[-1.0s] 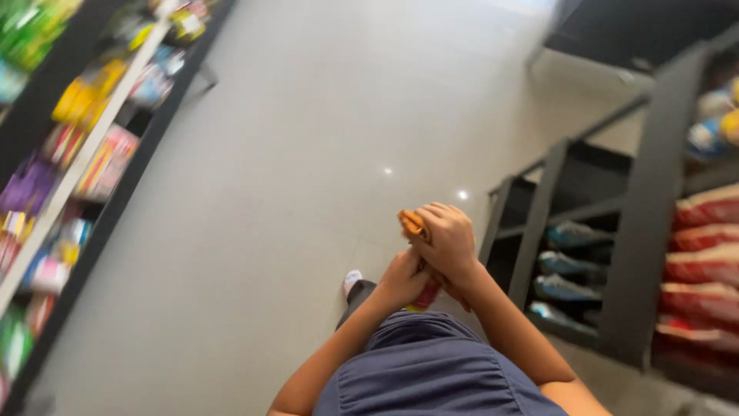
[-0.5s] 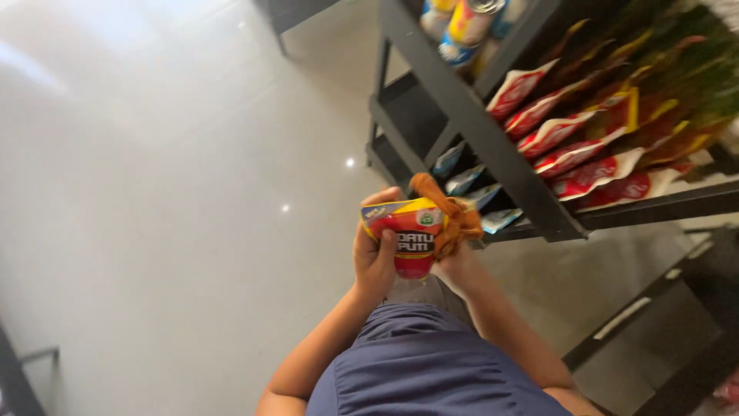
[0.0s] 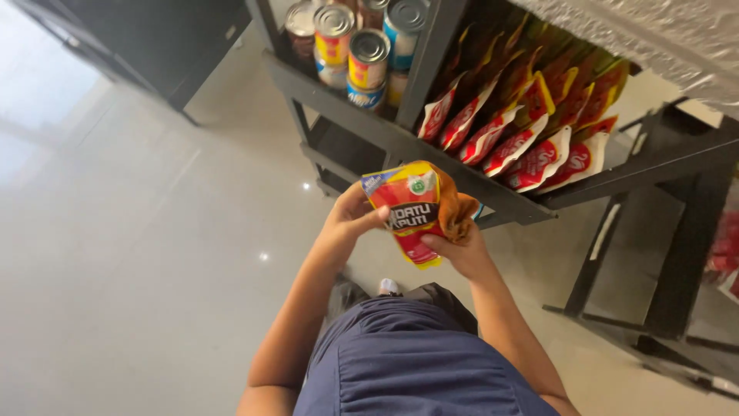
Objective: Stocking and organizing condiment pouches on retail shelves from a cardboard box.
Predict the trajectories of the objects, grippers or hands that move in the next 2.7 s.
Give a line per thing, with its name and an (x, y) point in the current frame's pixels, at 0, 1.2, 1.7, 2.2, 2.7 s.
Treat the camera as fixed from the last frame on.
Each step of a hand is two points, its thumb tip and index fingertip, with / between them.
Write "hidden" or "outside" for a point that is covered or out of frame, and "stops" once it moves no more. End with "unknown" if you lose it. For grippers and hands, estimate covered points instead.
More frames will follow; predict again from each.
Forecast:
red and yellow Datu Puti pouch: (410, 214) (599, 133) (586, 128) hidden hidden
orange cloth: (455, 210) (542, 200) (534, 196) (532, 181) (519, 173)
left hand: (381, 200)/(384, 175) (595, 142)/(609, 107) (572, 133)/(583, 117) (547, 128)/(546, 117) (542, 128)/(544, 110)
right hand: (426, 238)/(432, 209) (569, 171)/(586, 169) (559, 163)/(589, 146) (547, 144)/(574, 132) (550, 143)/(579, 124)

